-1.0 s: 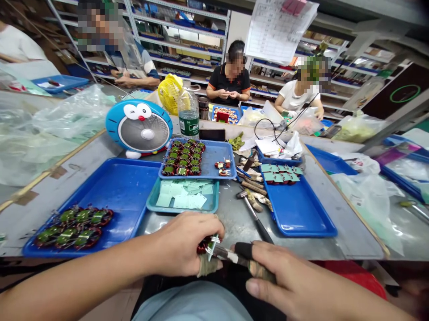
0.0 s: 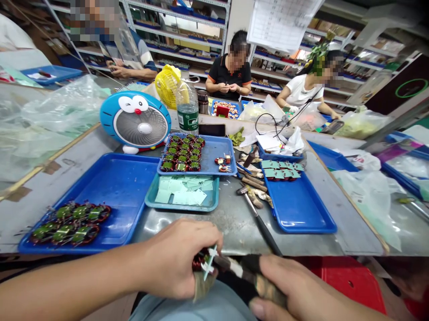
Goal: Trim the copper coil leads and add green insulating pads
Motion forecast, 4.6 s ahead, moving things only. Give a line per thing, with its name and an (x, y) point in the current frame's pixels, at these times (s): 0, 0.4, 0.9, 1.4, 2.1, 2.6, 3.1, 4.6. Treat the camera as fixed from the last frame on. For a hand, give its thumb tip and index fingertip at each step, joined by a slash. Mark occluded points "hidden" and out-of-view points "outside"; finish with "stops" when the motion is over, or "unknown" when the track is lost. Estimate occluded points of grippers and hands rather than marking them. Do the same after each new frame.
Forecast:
copper coil with green insulating pad: (204, 261) (207, 254) (216, 229) (215, 238) (211, 237) (221, 248) (217, 230) (230, 232)
pliers with taped handles: (247, 274) (249, 268) (241, 246) (245, 249) (244, 247) (252, 256) (253, 244) (251, 221)
left hand: (212, 277)/(217, 264) (219, 271)/(219, 253) (224, 240)/(229, 213) (235, 258)/(229, 235) (230, 254)/(227, 240) (238, 262)/(232, 249) (232, 240)/(227, 232) (232, 241)/(236, 214)
right hand: (257, 306)/(253, 297) (254, 293)/(250, 285) (240, 269)/(234, 252) (252, 272)/(255, 273) (260, 259)/(262, 263) (275, 269)/(268, 269) (259, 268)/(260, 268) (242, 225)/(245, 205)

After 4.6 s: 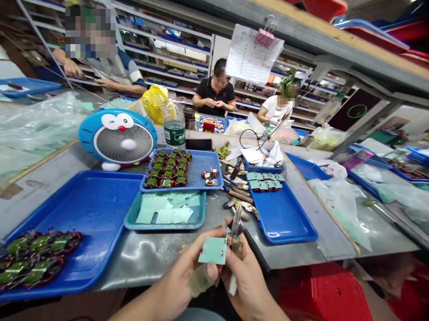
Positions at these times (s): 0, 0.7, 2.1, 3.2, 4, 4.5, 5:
copper coil with green insulating pad: (213, 251) (200, 244) (210, 241) (205, 235) (212, 243) (208, 261) (204, 258)
pliers with taped handles: (235, 237) (232, 255) (237, 249) (233, 242) (235, 234) (236, 244) (230, 239)
left hand: (214, 261)/(220, 231) (217, 253)/(214, 235) (230, 254)/(219, 244) (225, 237)/(217, 234) (225, 254)/(223, 236) (221, 260)/(219, 262) (218, 259)/(216, 257)
right hand: (225, 242)/(230, 220) (234, 275)/(226, 259) (246, 270)/(249, 270) (252, 254)/(247, 259) (251, 241)/(248, 246) (255, 248)/(253, 252) (247, 246)/(247, 248)

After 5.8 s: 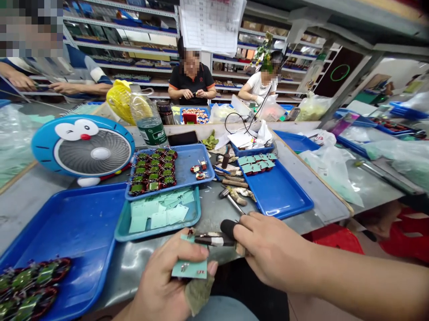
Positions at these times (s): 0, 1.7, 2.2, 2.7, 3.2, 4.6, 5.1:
copper coil with green insulating pad: (190, 263) (182, 217) (190, 237) (194, 265) hidden (165, 237) (160, 255)
pliers with taped handles: (222, 240) (244, 227) (229, 222) (233, 230) (221, 221) (230, 227) (233, 225)
left hand: (209, 261)/(205, 261) (199, 222)/(180, 197) (204, 249)/(186, 207) (209, 264)/(203, 261) unknown
right hand: (247, 248)/(242, 252) (230, 248)/(233, 238) (236, 234)/(234, 241) (250, 238)/(246, 244) (244, 231)/(239, 232) (214, 244)/(215, 216) (168, 276)/(167, 228)

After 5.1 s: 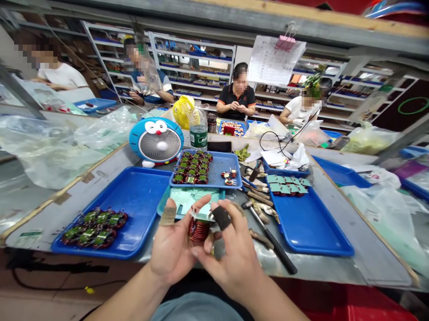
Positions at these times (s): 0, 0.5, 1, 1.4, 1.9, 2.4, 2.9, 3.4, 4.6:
copper coil with green insulating pad: (200, 226) (207, 245) (207, 236) (207, 240) (207, 240) (207, 238) (205, 236) (207, 239) (212, 240)
left hand: (175, 198)/(212, 196) (210, 254)/(213, 238) (209, 243)/(212, 229) (206, 248)/(212, 233) (208, 251)/(211, 231) (210, 256)/(209, 226) (213, 251)/(213, 232) (210, 254)/(210, 227) (212, 254)/(213, 227)
right hand: (201, 245)/(211, 206) (218, 249)/(216, 235) (218, 245)/(214, 237) (213, 255)/(214, 231) (213, 255)/(215, 225) (221, 256)/(224, 228) (209, 242)/(209, 231) (226, 248)/(230, 228) (229, 249)/(227, 228)

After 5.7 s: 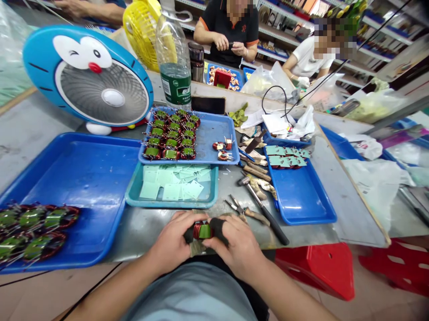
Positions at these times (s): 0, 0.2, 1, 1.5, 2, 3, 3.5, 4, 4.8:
copper coil with green insulating pad: (202, 230) (204, 231) (202, 233) (204, 229) (203, 236) (201, 239) (207, 250) (205, 244) (205, 232)
small mallet with black handle: (264, 210) (264, 210) (264, 210) (258, 198) (269, 231) (275, 282) (269, 288) (262, 296) (263, 211)
left hand: (210, 244)/(210, 221) (208, 247)/(206, 214) (211, 245)/(209, 221) (212, 244)/(211, 224) (214, 249)/(210, 232) (213, 255)/(210, 235) (225, 267)/(217, 243) (215, 248)/(211, 239) (219, 248)/(209, 232)
right hand: (206, 240)/(208, 229) (207, 246)/(212, 216) (200, 251)/(201, 225) (263, 213)/(263, 210) (270, 251)/(262, 230) outside/(259, 281) unknown

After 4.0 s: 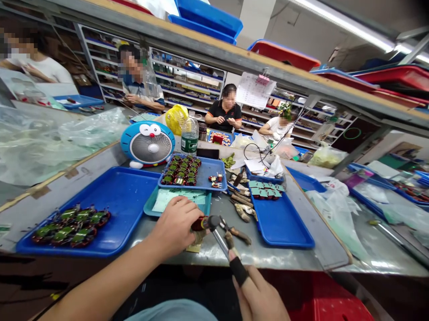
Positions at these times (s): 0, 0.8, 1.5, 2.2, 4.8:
copper coil with green insulating pad: (198, 224) (205, 211) (222, 210) (225, 209) (269, 191)
small mallet with black handle: (229, 252) (239, 219) (248, 232) stops
copper coil with long leads: (99, 218) (99, 218) (99, 218) (99, 218) (118, 218)
left hand: (204, 227)/(203, 222) (206, 220)/(202, 219) (217, 204)/(213, 216) (214, 205)/(216, 203) (122, 208)/(120, 215)
right hand: (244, 289)/(234, 258) (246, 234)/(246, 236) (216, 227)/(217, 215) (220, 225)/(221, 215) (217, 238)/(219, 229)

